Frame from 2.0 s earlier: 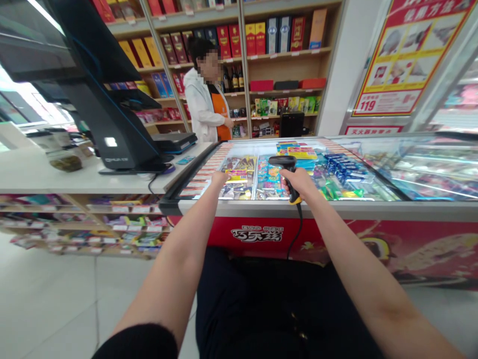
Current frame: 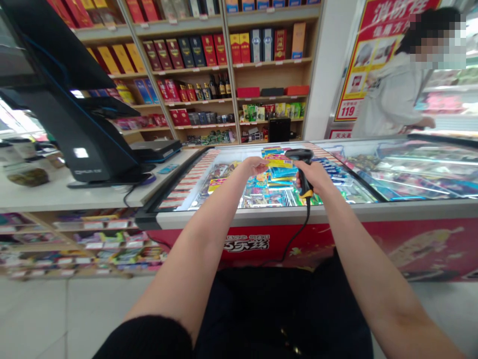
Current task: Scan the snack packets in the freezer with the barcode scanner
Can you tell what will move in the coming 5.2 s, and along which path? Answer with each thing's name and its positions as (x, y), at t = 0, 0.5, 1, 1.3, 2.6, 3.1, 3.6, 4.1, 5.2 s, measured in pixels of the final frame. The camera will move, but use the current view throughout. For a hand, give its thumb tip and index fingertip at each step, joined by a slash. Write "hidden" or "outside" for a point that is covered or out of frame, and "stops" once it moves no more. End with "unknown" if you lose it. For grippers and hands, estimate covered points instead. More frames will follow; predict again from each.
black and yellow barcode scanner: (303, 169) (286, 170) (282, 175) (282, 173) (291, 173) (311, 171) (310, 172) (289, 172) (279, 176)
yellow and pink snack packet: (277, 162) (257, 159) (251, 162) (241, 168) (227, 183) stops
blue snack packet with yellow stripe: hidden hidden hidden hidden (279, 171) (284, 164) (279, 164) (255, 161) (237, 171)
left hand: (271, 160)/(268, 157) (249, 167)/(248, 163) (247, 171)/(245, 166) (237, 173)/(233, 169) (239, 166)/(236, 170) (284, 163)/(275, 167) (270, 165)/(269, 163) (251, 163)/(247, 161) (233, 172)/(230, 168)
right hand: (293, 163)/(297, 168) (277, 168)/(281, 173) (274, 172)/(278, 177) (274, 170)/(278, 177) (282, 169)/(286, 175) (302, 167)/(306, 171) (297, 168)/(302, 173) (281, 169)/(285, 174) (270, 174)/(275, 178)

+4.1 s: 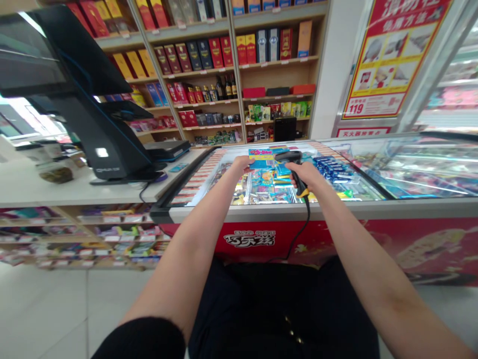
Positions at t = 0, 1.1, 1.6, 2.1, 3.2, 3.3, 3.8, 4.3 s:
black and yellow barcode scanner: (294, 169) (284, 173) (283, 172) (325, 164) (301, 161) (300, 153) (286, 134) (289, 145)
blue snack packet with yellow stripe: (261, 159) (243, 169) (230, 181) (224, 180) stops
blue snack packet with yellow stripe: hidden hidden hidden (289, 167) (275, 159) (274, 158) (264, 149) (261, 147)
left hand: (257, 161)/(253, 159) (239, 169)/(237, 166) (225, 177)/(221, 174) (260, 161)/(253, 160) unknown
right hand: (286, 166)/(291, 171) (275, 171)/(280, 175) (274, 172)/(279, 175) (316, 159)/(317, 161) (292, 156)/(294, 159) (294, 149)/(294, 152) (280, 125)/(279, 135) (282, 138)/(283, 145)

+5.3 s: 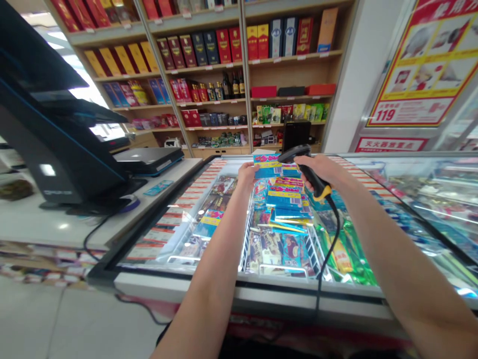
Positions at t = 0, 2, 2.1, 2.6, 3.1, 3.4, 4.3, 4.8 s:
blue snack packet with yellow stripe: (268, 166) (210, 213) stops
blue snack packet with yellow stripe: (285, 197) (285, 197) (285, 197) (278, 188) (263, 170) (262, 169) (252, 181) (246, 187)
left hand: (260, 165)/(256, 163) (265, 173)/(258, 178) (274, 183)/(267, 186) (273, 187)/(269, 182) (258, 169)/(254, 162) (257, 169)/(254, 162) unknown

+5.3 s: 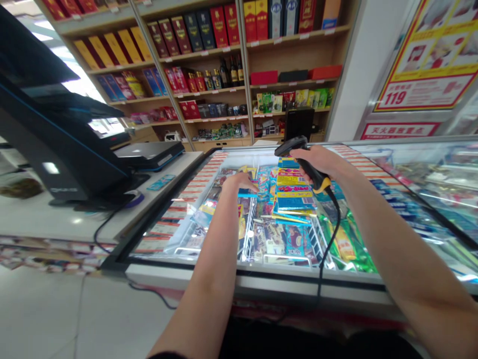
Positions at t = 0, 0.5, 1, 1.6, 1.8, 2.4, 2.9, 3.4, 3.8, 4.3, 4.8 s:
black and yellow barcode scanner: (304, 161) (320, 161) (331, 177) (329, 182) (328, 181) (328, 186) (320, 212) (269, 196) (311, 175) (321, 179) (316, 177)
blue snack packet with yellow stripe: (209, 209) (225, 217) (230, 217) (247, 210) (239, 209) (205, 203) stops
blue snack packet with yellow stripe: (246, 188) (244, 190) (244, 190) (244, 190) (241, 189) (215, 187) stops
blue snack packet with yellow stripe: (294, 200) (294, 200) (294, 200) (294, 200) (294, 200) (294, 200) (293, 203) (277, 193) (263, 185) (281, 181) (275, 181)
left hand: (260, 193)/(252, 181) (226, 227)/(221, 189) (223, 233)/(222, 206) (247, 216)/(242, 191) (269, 200)/(268, 188) (241, 192)/(243, 187) (290, 201)/(287, 203) unknown
right hand: (288, 155)/(298, 166) (306, 155)/(312, 164) (320, 169)/(324, 177) (316, 174)/(323, 181) (317, 173)/(323, 181) (318, 179)/(321, 185) (312, 204)/(312, 210) (262, 191)/(266, 197) (304, 166)/(302, 171) (313, 170)/(314, 175) (307, 169)/(308, 174)

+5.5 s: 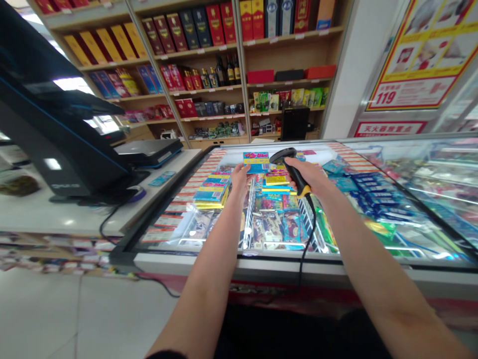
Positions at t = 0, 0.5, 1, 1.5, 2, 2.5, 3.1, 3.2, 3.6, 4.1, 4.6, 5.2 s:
black and yellow barcode scanner: (291, 169) (291, 169) (292, 170) (297, 168) (304, 168) (307, 169) (301, 171) stops
blue snack packet with yellow stripe: (256, 163) (256, 163) (250, 169) (246, 180) (249, 182) (239, 185) (239, 185) (239, 185) (239, 185) hidden hidden hidden
yellow and pink snack packet: (276, 178) (276, 178) (276, 178) (276, 178) (276, 178) (279, 176) (267, 169) (266, 167) (265, 167) (264, 167) (261, 165) (246, 176)
left hand: (251, 164)/(248, 164) (252, 164)/(249, 164) (244, 168)/(242, 168) (238, 180)/(238, 176) (246, 175)/(244, 176) (275, 177)/(265, 186) (259, 166)/(258, 169) (259, 165)/(258, 167) (257, 165)/(257, 166) (257, 165)/(256, 166) (254, 165)/(252, 166) (238, 171)/(237, 170)
right hand: (284, 159)/(289, 170) (284, 160)/(288, 172) (286, 160)/(289, 172) (293, 160)/(294, 169) (300, 159)/(298, 169) (301, 158)/(300, 168) (296, 161)/(296, 172) (295, 162)/(295, 173) (293, 163)/(294, 174) (292, 164)/(293, 174) (292, 161)/(292, 172) (296, 162)/(294, 172)

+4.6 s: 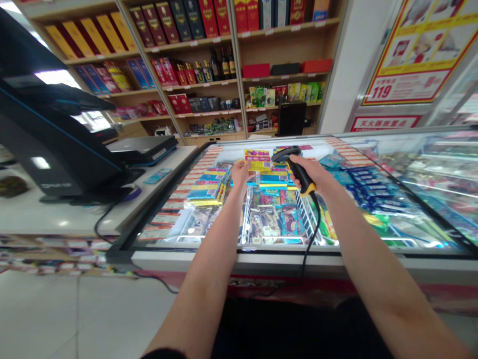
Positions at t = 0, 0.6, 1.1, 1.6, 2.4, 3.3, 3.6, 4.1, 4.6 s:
yellow and pink snack packet: (258, 160) (243, 171) (244, 176) (235, 177) stops
blue snack packet with yellow stripe: (273, 177) (273, 177) (273, 177) (277, 177) (275, 177) (267, 165) (264, 160) stops
left hand: (251, 160)/(249, 161) (235, 167)/(233, 166) (236, 174)/(232, 172) (272, 171)/(261, 177) (276, 175)/(260, 179) (259, 164)/(255, 167) (256, 162)/(254, 165) stops

